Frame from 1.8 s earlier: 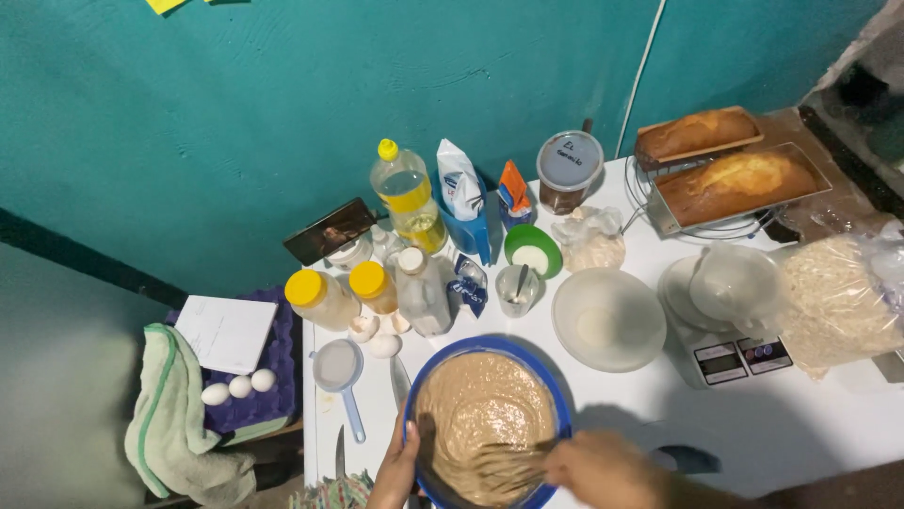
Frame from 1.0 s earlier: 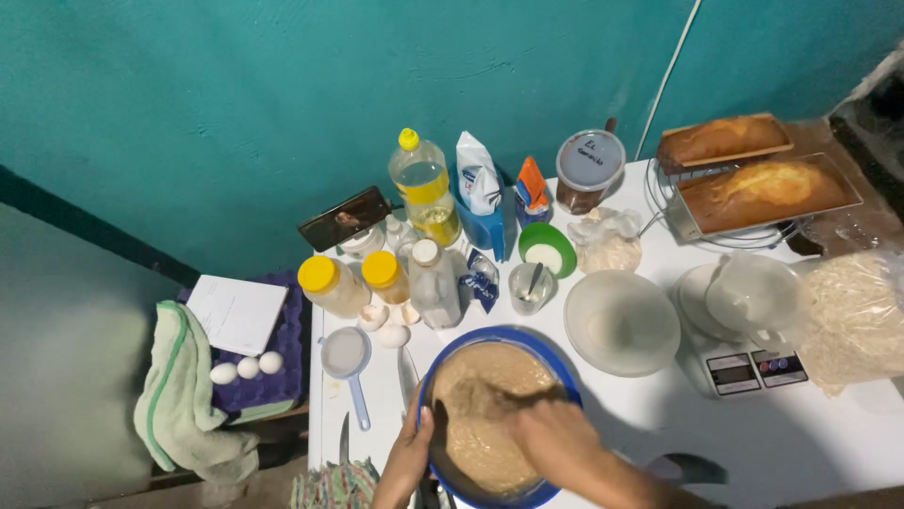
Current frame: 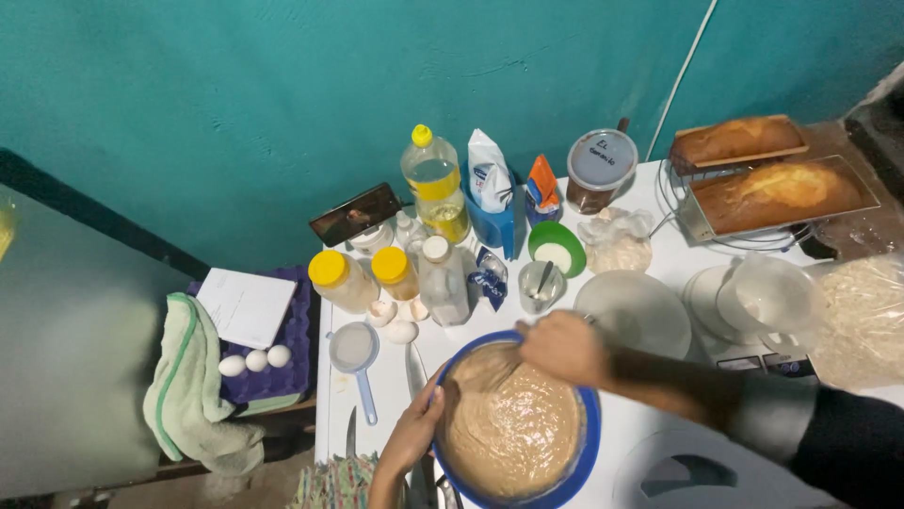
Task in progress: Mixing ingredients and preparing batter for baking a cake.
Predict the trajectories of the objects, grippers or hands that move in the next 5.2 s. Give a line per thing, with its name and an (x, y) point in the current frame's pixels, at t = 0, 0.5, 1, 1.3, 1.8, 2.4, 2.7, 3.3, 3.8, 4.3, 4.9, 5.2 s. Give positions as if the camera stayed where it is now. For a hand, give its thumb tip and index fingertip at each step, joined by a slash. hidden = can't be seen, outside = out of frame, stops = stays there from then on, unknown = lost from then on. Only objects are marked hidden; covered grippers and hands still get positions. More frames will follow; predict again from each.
blue mixing bowl of batter: (516, 421) (518, 417) (521, 402) (514, 412) (516, 393) (514, 397) (510, 398) (517, 435) (512, 433) (523, 425) (527, 422) (516, 417)
wire whisk with dark handle: (506, 363) (505, 364) (517, 463) (530, 393) (556, 424) (559, 431) (551, 370) (556, 415) (565, 461) (519, 438) (521, 430) (528, 452)
left hand: (443, 384)/(449, 363) (447, 381)/(450, 359) (448, 398)/(443, 374) (440, 416)/(436, 398) (447, 421)/(445, 409) (448, 421)/(440, 412) (453, 421)/(440, 407) (442, 434)/(438, 406) (437, 432)/(436, 405) (446, 419)/(439, 393) (451, 414)/(444, 387) (442, 413)/(437, 390)
right hand: (533, 361)/(547, 360) (532, 364)/(545, 369) (538, 467)/(536, 471) (554, 398)/(546, 416) (588, 481)/(576, 436) (593, 474)/(576, 427) (572, 394)/(566, 383) (571, 440)/(564, 439) (582, 456)/(562, 438) (569, 469)/(551, 447) (580, 459)/(555, 448) (585, 469)/(564, 458)

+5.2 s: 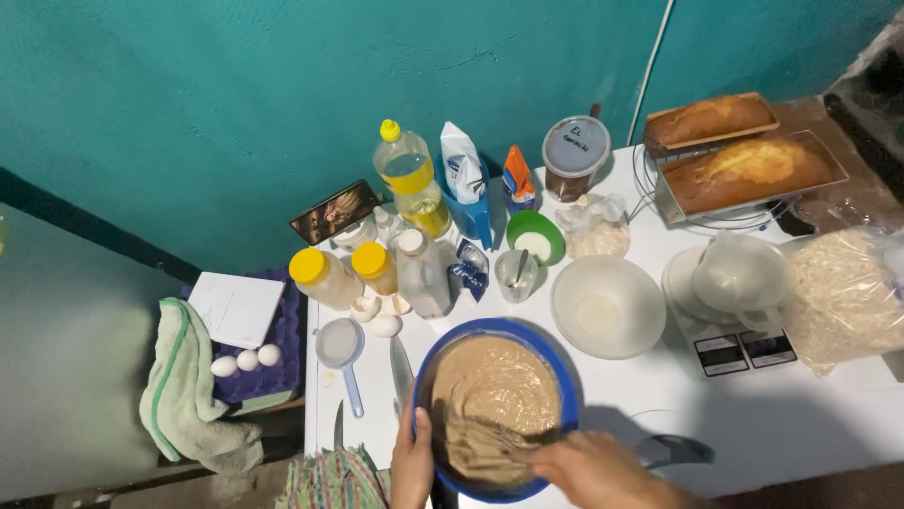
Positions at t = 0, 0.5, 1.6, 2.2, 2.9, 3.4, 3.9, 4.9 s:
wire whisk with dark handle: (504, 443) (518, 379) (539, 420) (539, 410) (515, 375) (546, 405) (485, 374) (525, 400)
left hand: (422, 409)/(419, 386) (429, 414)/(422, 389) (417, 406)/(414, 383) (418, 403)/(415, 380) (434, 392)/(432, 367) (423, 388)/(429, 368) (458, 350)/(474, 337) (421, 425)/(419, 406)
right hand: (559, 457)/(540, 448) (556, 423)/(537, 414) (549, 424)/(530, 418) (555, 417)/(541, 410) (539, 402)/(538, 402) (565, 410)/(549, 401) (507, 370)/(503, 364) (558, 439)/(544, 412)

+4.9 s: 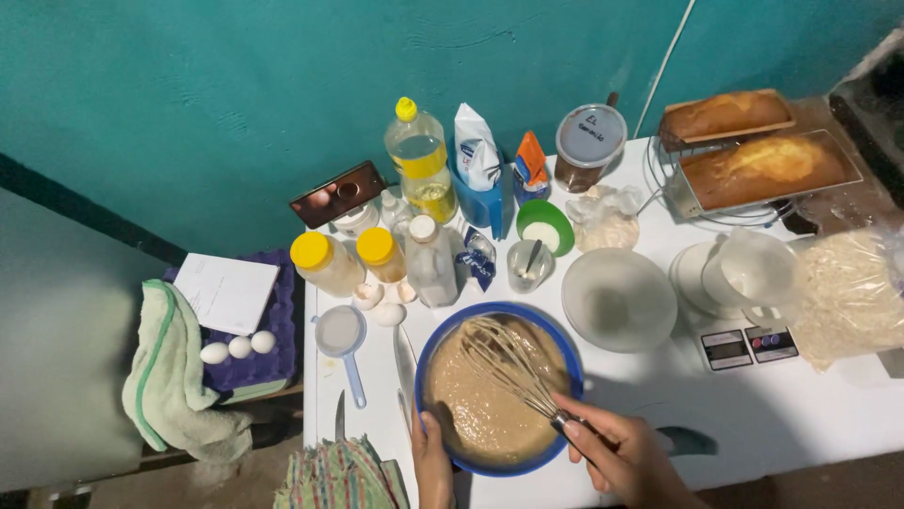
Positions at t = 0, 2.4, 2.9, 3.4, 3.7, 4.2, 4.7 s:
blue mixing bowl of batter: (499, 389) hidden (482, 356) stops
wire whisk with dark handle: (534, 390) (499, 377) stops
translucent white plastic bowl: (619, 300) (608, 295) (634, 291) stops
right hand: (574, 431)/(558, 403) (633, 327)/(623, 338) (648, 339)/(654, 320) (530, 336)/(524, 276) (523, 359)/(517, 322) (577, 321)/(587, 257) (510, 278)/(507, 231)

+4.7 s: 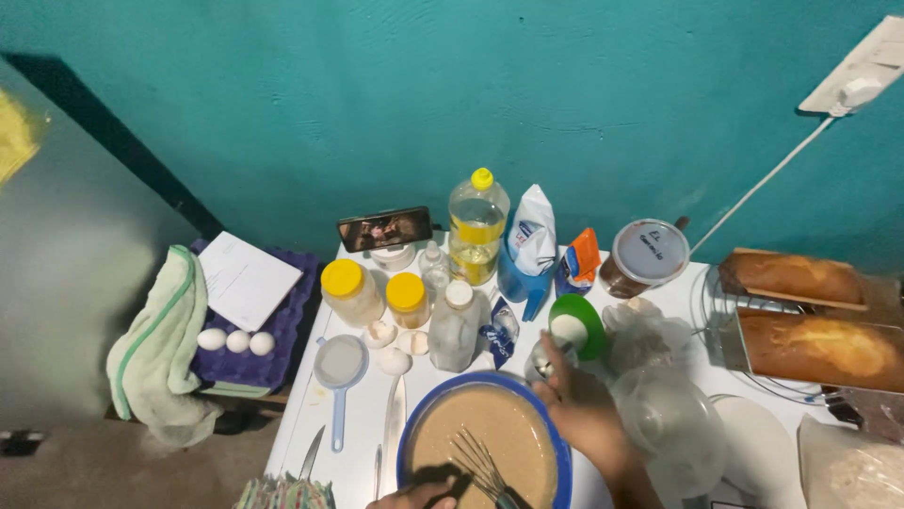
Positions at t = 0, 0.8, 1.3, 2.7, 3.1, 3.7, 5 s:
large clear jar of white powder: (355, 298) (352, 300) (331, 350) hidden hidden outside outside
yellow lid of large jar: (342, 277) (341, 279) (324, 328) hidden hidden outside outside
right hand: (541, 388)/(551, 335) (567, 436)/(563, 401) (553, 418)/(552, 396) unknown

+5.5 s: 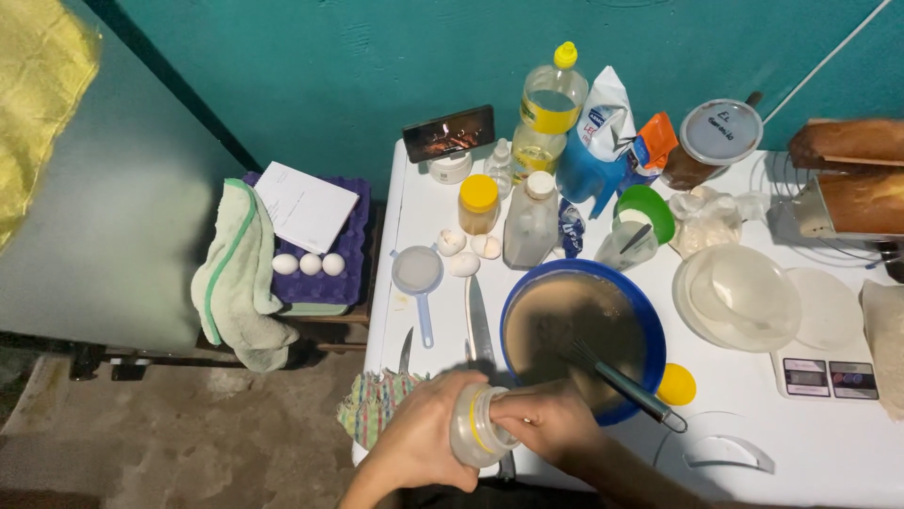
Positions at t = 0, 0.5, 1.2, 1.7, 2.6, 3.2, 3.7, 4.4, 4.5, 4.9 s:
large clear jar of white powder: (477, 426) (470, 376) (440, 352) (444, 360) stops
small light blue strainer: (417, 270) (417, 270) (417, 270) (417, 270) (380, 251) (342, 309) (335, 336) (339, 345) (334, 348) (529, 306)
small metal spoon: (520, 420) (495, 378) (470, 336) (475, 343) (478, 347) (473, 349) (475, 345) (477, 344) (477, 342) (569, 306)
left hand: (475, 473)/(484, 386) (474, 416)/(468, 340) (445, 389)/(434, 316) (393, 341)/(390, 304) (384, 296)/(376, 292) (354, 366)/(364, 357) (346, 392)/(365, 385) (350, 405)/(371, 393) (347, 406)/(368, 396) (499, 357)/(516, 378)
right hand: (498, 427)/(488, 416) (517, 371)/(514, 367) (506, 328)/(505, 323) (505, 333)/(503, 330) (507, 336)/(508, 329) (505, 338)/(505, 332) (505, 336)/(504, 333) (509, 333)/(505, 331) (512, 332)/(509, 328) (618, 309)/(616, 300)

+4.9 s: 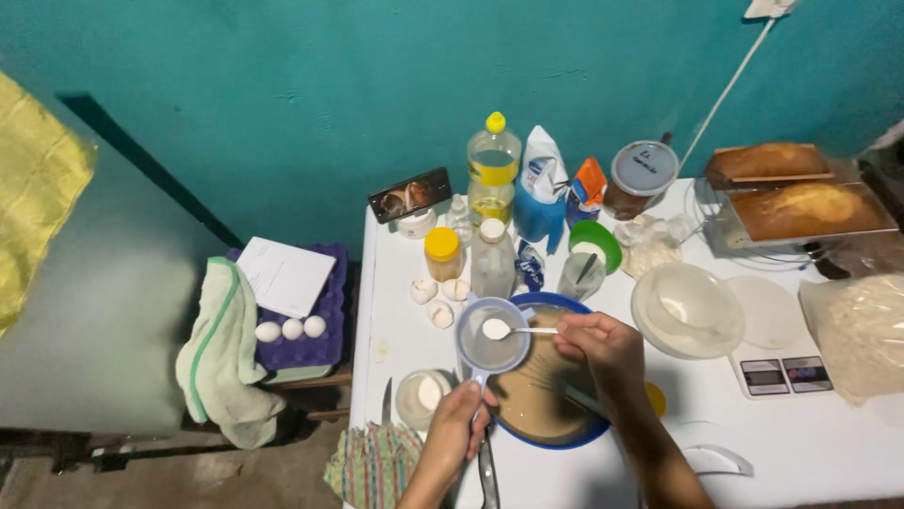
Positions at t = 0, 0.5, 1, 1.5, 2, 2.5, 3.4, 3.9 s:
small light blue strainer: (493, 335) (577, 317) (552, 322) (556, 309) (549, 324) (531, 341) (533, 337) (553, 321)
small metal spoon: (525, 329) (598, 331) (570, 335) (576, 324) (567, 340) (550, 346) (546, 347) (582, 323)
left hand: (471, 384)/(489, 402) (540, 357)/(548, 378) (510, 364)/(522, 388) (519, 349)/(529, 373) (510, 369)/(521, 393) (491, 385)/(502, 411) (498, 375)/(510, 401) (516, 360)/(526, 387)
right hand: (566, 326)/(565, 319) (623, 352)/(621, 343) (599, 362)/(593, 350) (599, 355)/(596, 342) (592, 375)/(587, 356) (578, 376)/(574, 361) (570, 372)/(567, 358) (615, 355)/(611, 344)

